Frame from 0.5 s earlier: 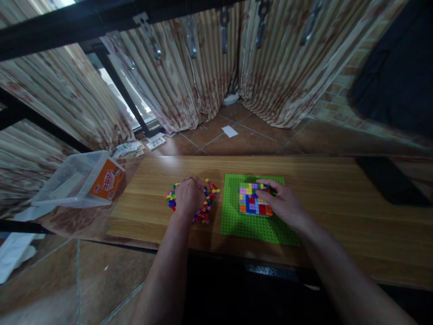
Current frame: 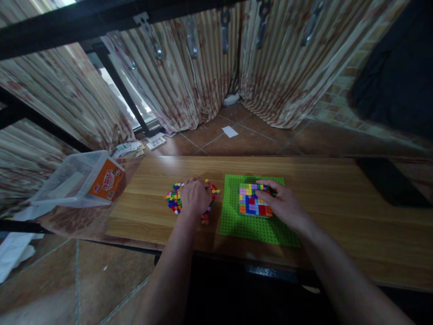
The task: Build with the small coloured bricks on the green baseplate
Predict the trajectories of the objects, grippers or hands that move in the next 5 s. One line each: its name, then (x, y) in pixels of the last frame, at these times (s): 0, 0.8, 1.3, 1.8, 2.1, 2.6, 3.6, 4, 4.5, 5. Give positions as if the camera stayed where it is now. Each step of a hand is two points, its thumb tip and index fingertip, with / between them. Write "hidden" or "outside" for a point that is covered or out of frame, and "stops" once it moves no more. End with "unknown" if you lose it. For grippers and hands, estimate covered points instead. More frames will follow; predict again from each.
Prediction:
small purple brick: hidden hidden hidden hidden hidden hidden hidden hidden (222, 191) (250, 195)
left hand: (206, 187)/(205, 189) (248, 198)/(251, 198) (257, 199)/(260, 199) (254, 199)/(257, 191) (255, 199)/(258, 192) (250, 196)/(254, 191) (206, 205)/(213, 206) (210, 203)/(214, 203) (222, 195)/(222, 199) (251, 199)/(252, 199)

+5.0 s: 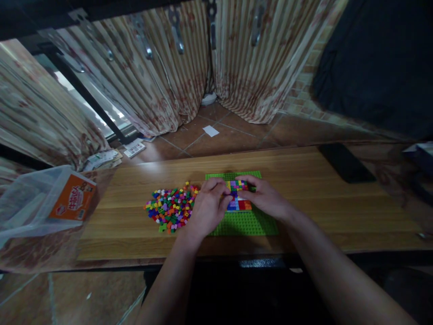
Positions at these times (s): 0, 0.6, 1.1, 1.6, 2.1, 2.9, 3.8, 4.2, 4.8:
left hand: (230, 197)/(231, 196) (231, 197)/(232, 197) (228, 195)/(231, 197) (228, 196)/(231, 199) (230, 197)/(232, 198) (231, 197)/(232, 199) (184, 194)/(191, 191) (193, 195)/(199, 194) (195, 185)/(200, 186)
right hand: (238, 192)/(234, 181) (237, 195)/(232, 184) (232, 196)/(230, 197) (232, 196)/(231, 198) (237, 191)/(233, 185) (235, 194)/(230, 185) (239, 198)/(232, 180) stops

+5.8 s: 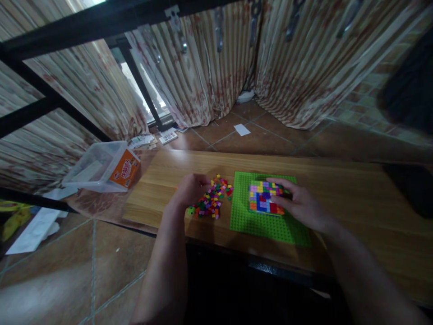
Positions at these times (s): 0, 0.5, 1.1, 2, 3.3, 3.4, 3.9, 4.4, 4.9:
small pink brick: hidden hidden hidden hidden (260, 192) (260, 191) (253, 187) stops
left hand: (207, 188)/(208, 190) (198, 208)/(201, 209) (192, 205)/(200, 202) (204, 200)/(204, 202) (259, 191)/(263, 193) (260, 191)/(264, 193) (258, 191)/(252, 188) (261, 191)/(252, 188) (264, 191)/(252, 188)
right hand: (271, 196)/(265, 181) (271, 196)/(265, 182) (270, 196)/(265, 182) (271, 197)/(263, 180) (274, 190)/(267, 179) (273, 191)/(266, 180) (266, 192)/(263, 178) (264, 190)/(262, 178) (262, 191)/(261, 179)

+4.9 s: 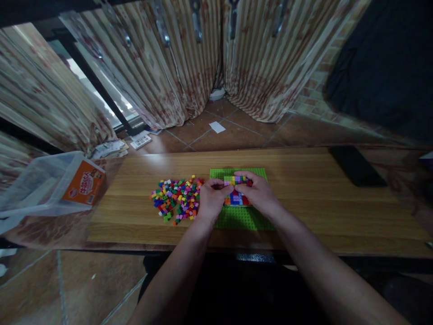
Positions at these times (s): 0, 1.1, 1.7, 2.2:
left hand: (236, 186)/(225, 185) (174, 169)/(171, 173) (135, 172)/(135, 178) (127, 172)/(127, 180)
right hand: (235, 186)/(233, 175) (246, 173)/(243, 171) (179, 229)/(173, 226) (187, 214)/(183, 211)

